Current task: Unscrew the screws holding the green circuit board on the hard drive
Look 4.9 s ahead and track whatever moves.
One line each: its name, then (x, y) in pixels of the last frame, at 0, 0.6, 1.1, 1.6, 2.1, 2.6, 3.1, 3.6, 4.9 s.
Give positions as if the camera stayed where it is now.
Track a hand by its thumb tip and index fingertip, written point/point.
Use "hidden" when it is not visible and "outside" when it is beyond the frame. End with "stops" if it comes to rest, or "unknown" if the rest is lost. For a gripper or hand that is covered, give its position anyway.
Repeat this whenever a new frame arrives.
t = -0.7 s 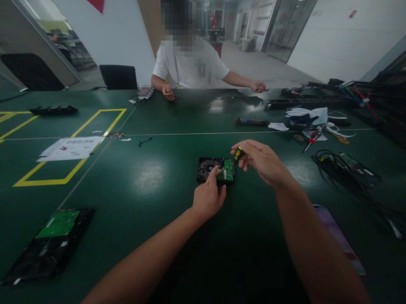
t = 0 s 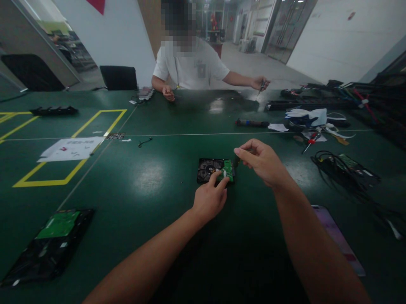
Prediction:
yellow and black screwdriver: (237, 159) (236, 157) (239, 161) (239, 159) (239, 157) (242, 155) (241, 153) (235, 150) (238, 156)
right hand: (233, 149)/(240, 152) (238, 145)/(234, 151) (234, 150)/(240, 153) (235, 152)/(242, 152) (242, 149)/(239, 148) (242, 151)/(245, 146) (244, 146)/(244, 143) (238, 151)/(237, 144) (238, 162)/(240, 149)

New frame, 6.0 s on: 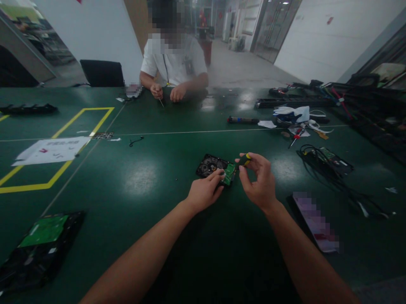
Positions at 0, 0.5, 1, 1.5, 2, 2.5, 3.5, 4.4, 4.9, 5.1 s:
yellow and black screwdriver: (243, 160) (242, 166) (245, 164) (247, 167) (246, 169) (244, 164) (244, 164) (243, 165) (246, 166) (247, 167)
right hand: (242, 170)/(249, 154) (239, 172)/(247, 159) (246, 171)/(249, 158) (242, 171)/(252, 161) (240, 173)/(249, 162) (243, 172)/(249, 158) (246, 172)/(250, 157) (244, 172)/(249, 158) (243, 172)/(252, 160) (243, 172)/(254, 161)

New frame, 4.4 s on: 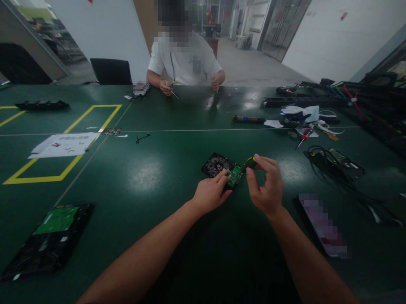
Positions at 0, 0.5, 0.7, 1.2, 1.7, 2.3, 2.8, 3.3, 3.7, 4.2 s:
yellow and black screwdriver: (249, 163) (251, 164) (253, 165) (250, 164) (254, 164) (255, 163) (251, 163) (256, 166) (251, 163) (257, 167)
right hand: (249, 171)/(255, 156) (248, 170)/(258, 159) (248, 170)/(260, 159) (253, 170)/(256, 155) (252, 171)/(260, 156) (251, 170)/(262, 157) (253, 171)/(257, 157) (249, 170)/(264, 163) (254, 171)/(257, 158) (248, 170)/(262, 161)

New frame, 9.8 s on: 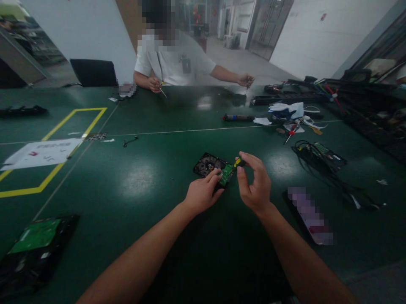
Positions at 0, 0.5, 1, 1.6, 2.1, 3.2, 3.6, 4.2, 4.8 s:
right hand: (240, 170)/(242, 157) (240, 169)/(245, 157) (242, 170)/(244, 155) (240, 169)/(244, 155) (242, 168)/(244, 155) (242, 169)/(250, 157) (241, 170)/(249, 157) (240, 168)/(247, 156) (241, 168)/(244, 156)

